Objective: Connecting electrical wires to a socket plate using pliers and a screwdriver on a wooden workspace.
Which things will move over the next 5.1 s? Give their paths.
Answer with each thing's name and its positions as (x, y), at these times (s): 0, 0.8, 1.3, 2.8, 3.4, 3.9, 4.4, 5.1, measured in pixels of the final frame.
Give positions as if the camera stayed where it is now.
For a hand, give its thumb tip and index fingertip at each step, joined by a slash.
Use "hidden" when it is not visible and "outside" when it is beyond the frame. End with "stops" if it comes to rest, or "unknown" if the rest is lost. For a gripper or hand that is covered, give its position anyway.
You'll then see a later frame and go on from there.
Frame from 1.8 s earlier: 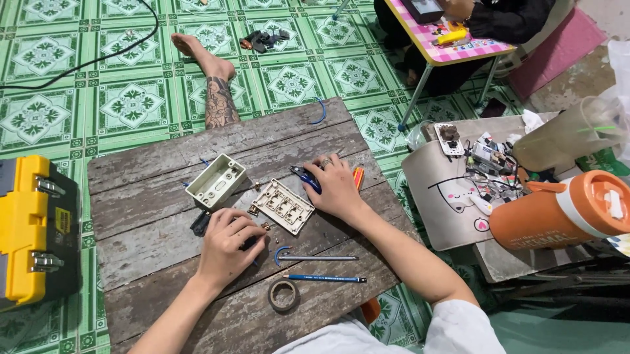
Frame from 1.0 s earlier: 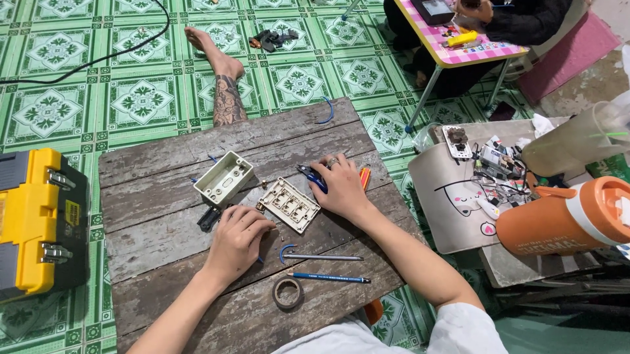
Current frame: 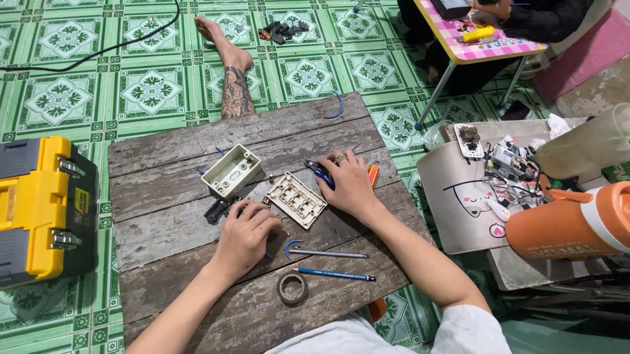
black socket module with blue wire: hidden (238, 225) (244, 222) (237, 226) (262, 219) (272, 226) (297, 199) (298, 197)
blue-handled cutting pliers: (321, 172) (317, 176) (309, 176) (316, 171) stops
left hand: (276, 220)/(278, 226) (232, 200)/(230, 207) (241, 203)/(249, 201) (232, 234)/(233, 220) (260, 226)/(256, 221) (268, 233)/(262, 226) (275, 217)/(265, 199) (281, 208)/(266, 183)
right hand: (319, 182)/(320, 163) (316, 185)/(314, 166) (299, 187)/(296, 177) (314, 193)/(294, 189) (296, 204)/(282, 190) (282, 235)/(277, 221) (302, 202)/(301, 183) (301, 205)/(301, 183)

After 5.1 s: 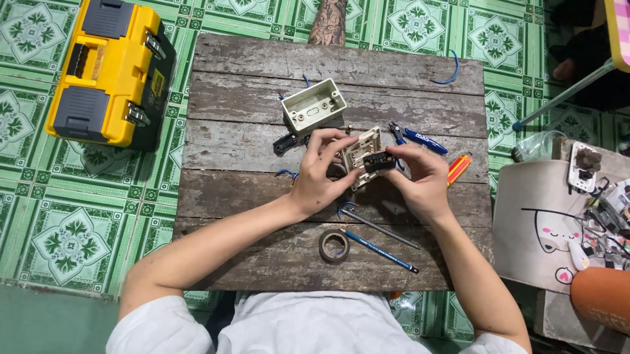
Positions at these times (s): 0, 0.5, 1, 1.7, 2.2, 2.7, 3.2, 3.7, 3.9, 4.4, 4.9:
cream socket plate: (362, 155) (371, 153) (373, 152) (373, 152) (353, 174) (366, 176) (384, 154) (373, 171) stops
black socket module with blue wire: (379, 161) (369, 166) (369, 165) (368, 167) (358, 164) (371, 166) (393, 148) (383, 168) (385, 169) stops
left hand: (358, 166)/(356, 134) (360, 163)/(371, 158) (357, 165)/(373, 160) (360, 165)/(370, 157) (352, 166)/(357, 130) (361, 168)/(371, 137) (387, 149)/(397, 122) (379, 167)/(396, 151) (379, 167)/(389, 155) (379, 153)/(385, 139) (296, 154)/(296, 140)
right hand: (378, 171)/(389, 147) (375, 171)/(383, 152) (373, 171)/(383, 155) (373, 168)/(382, 154) (410, 141)/(410, 135) (420, 138)/(448, 108) (504, 129)/(580, 103) (452, 135)/(486, 106) (449, 135)/(482, 106) (439, 138)/(470, 107) (415, 157)/(412, 150)

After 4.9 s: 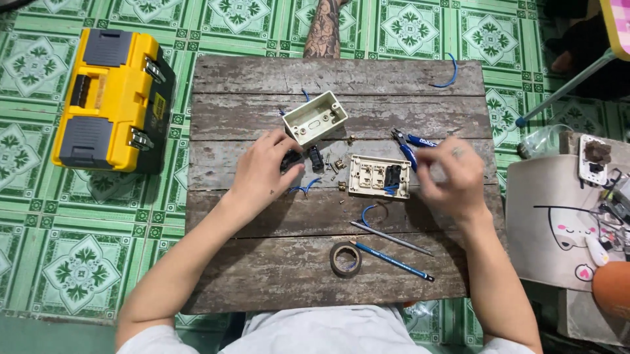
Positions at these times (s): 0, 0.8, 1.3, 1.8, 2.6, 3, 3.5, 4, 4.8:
red and yellow screwdriver handle: (467, 179) (467, 179) (464, 179) (475, 152) (471, 157) (470, 162) (457, 166) (550, 154) (446, 180)
metal screwdriver shaft: (392, 238) (392, 238) (398, 245) (387, 233) (368, 161) (366, 158) (368, 162) (422, 157) (373, 196)
left hand: (298, 168)/(297, 154) (367, 227)/(360, 226) (366, 233)/(360, 229) (367, 217)/(361, 219) (315, 158)/(317, 158) (320, 160)/(322, 160) (332, 169)/(334, 172) (374, 189)/(382, 133) (328, 207)/(337, 183)
right hand: (418, 162)/(415, 156) (454, 148)/(462, 170) (462, 156)/(460, 151) (463, 130)/(457, 119) (480, 139)/(480, 128) (476, 140)/(476, 131) (453, 147)/(456, 123) (469, 148)/(467, 143) (391, 194)/(406, 187)

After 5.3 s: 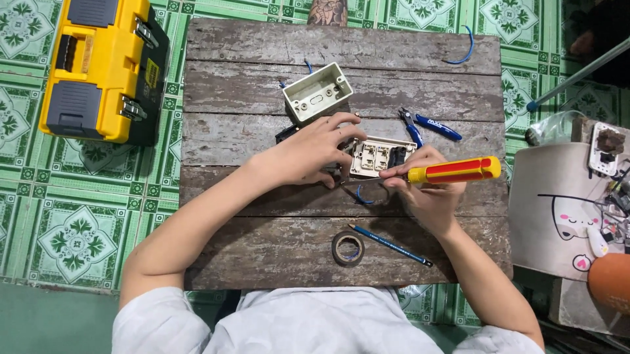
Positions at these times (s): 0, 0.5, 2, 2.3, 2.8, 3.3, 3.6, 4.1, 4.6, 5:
cream socket plate: (381, 158) (381, 158) (385, 160) (395, 161) (396, 162) (395, 164) (394, 166) stops
black socket module with blue wire: (397, 157) (397, 157) (395, 150) (383, 147) (379, 153) stops
red and yellow screwdriver handle: (455, 171) (490, 162) (576, 144) (583, 141) (528, 133) (501, 144) (495, 148) (463, 149) (466, 143) (450, 145)
metal screwdriver shaft: (372, 180) (392, 173) (448, 134) (452, 135) (425, 156) (415, 161) (412, 162) (401, 163) (401, 162) (395, 164)
left hand: (330, 188)/(337, 174) (344, 192)/(344, 178) (365, 180)/(367, 147) (362, 169)/(370, 159) (376, 164)/(399, 140) (374, 166)/(389, 142) (373, 168)/(387, 146) stops
right hand: (385, 180)/(401, 175) (410, 171)/(426, 166) (496, 129)/(499, 129) (505, 126)/(505, 127) (450, 143)/(461, 132) (430, 152)/(445, 139) (427, 156)/(441, 141) (404, 166)/(409, 155) (402, 166)/(406, 153) (398, 168)/(398, 159)

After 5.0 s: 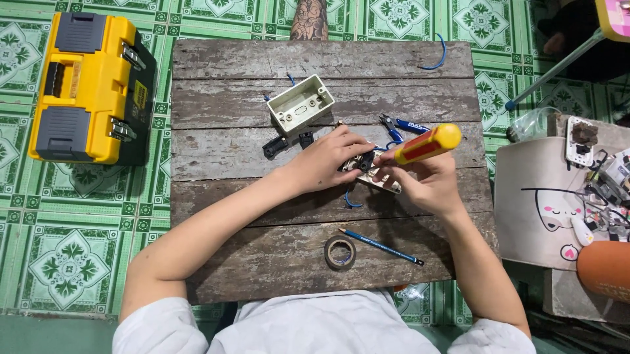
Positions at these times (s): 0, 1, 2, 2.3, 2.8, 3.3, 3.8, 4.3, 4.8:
red and yellow screwdriver handle: (428, 145) (441, 137) (442, 140) (448, 142) (437, 143) (425, 146) (426, 131) (420, 141) (419, 156)
left hand: (358, 171)/(369, 149) (358, 172)/(369, 150) (357, 172)/(367, 150) (357, 172)/(369, 150) (358, 173)/(370, 150) (371, 171)/(369, 167) (372, 175)/(369, 165) (361, 175)/(371, 161) (358, 170)/(370, 162)
right hand: (382, 170)/(381, 161) (386, 165)/(383, 149) (385, 167)/(388, 154) (384, 166)/(392, 154) (380, 164)/(388, 155) (372, 165)/(385, 159) (433, 128)/(431, 101) (429, 144)/(414, 114) (417, 171)/(411, 149)

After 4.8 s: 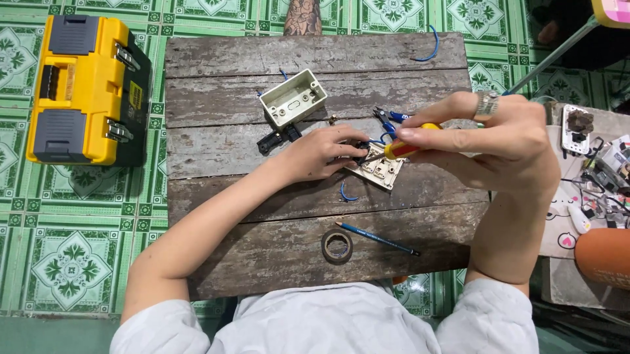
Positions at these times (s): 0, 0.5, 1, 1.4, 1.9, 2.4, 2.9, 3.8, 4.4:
red and yellow screwdriver handle: (411, 143) (412, 145) (420, 132) (420, 145) (430, 148) (417, 146) (429, 149) (443, 139) (426, 147)
right hand: (409, 158)/(402, 136) (394, 164)/(401, 133) (414, 135)/(431, 111) (407, 148)/(424, 136) (402, 151)/(421, 156) (427, 154)/(424, 134) (412, 161)/(425, 147) (432, 149)/(483, 100) (397, 162)/(437, 131)

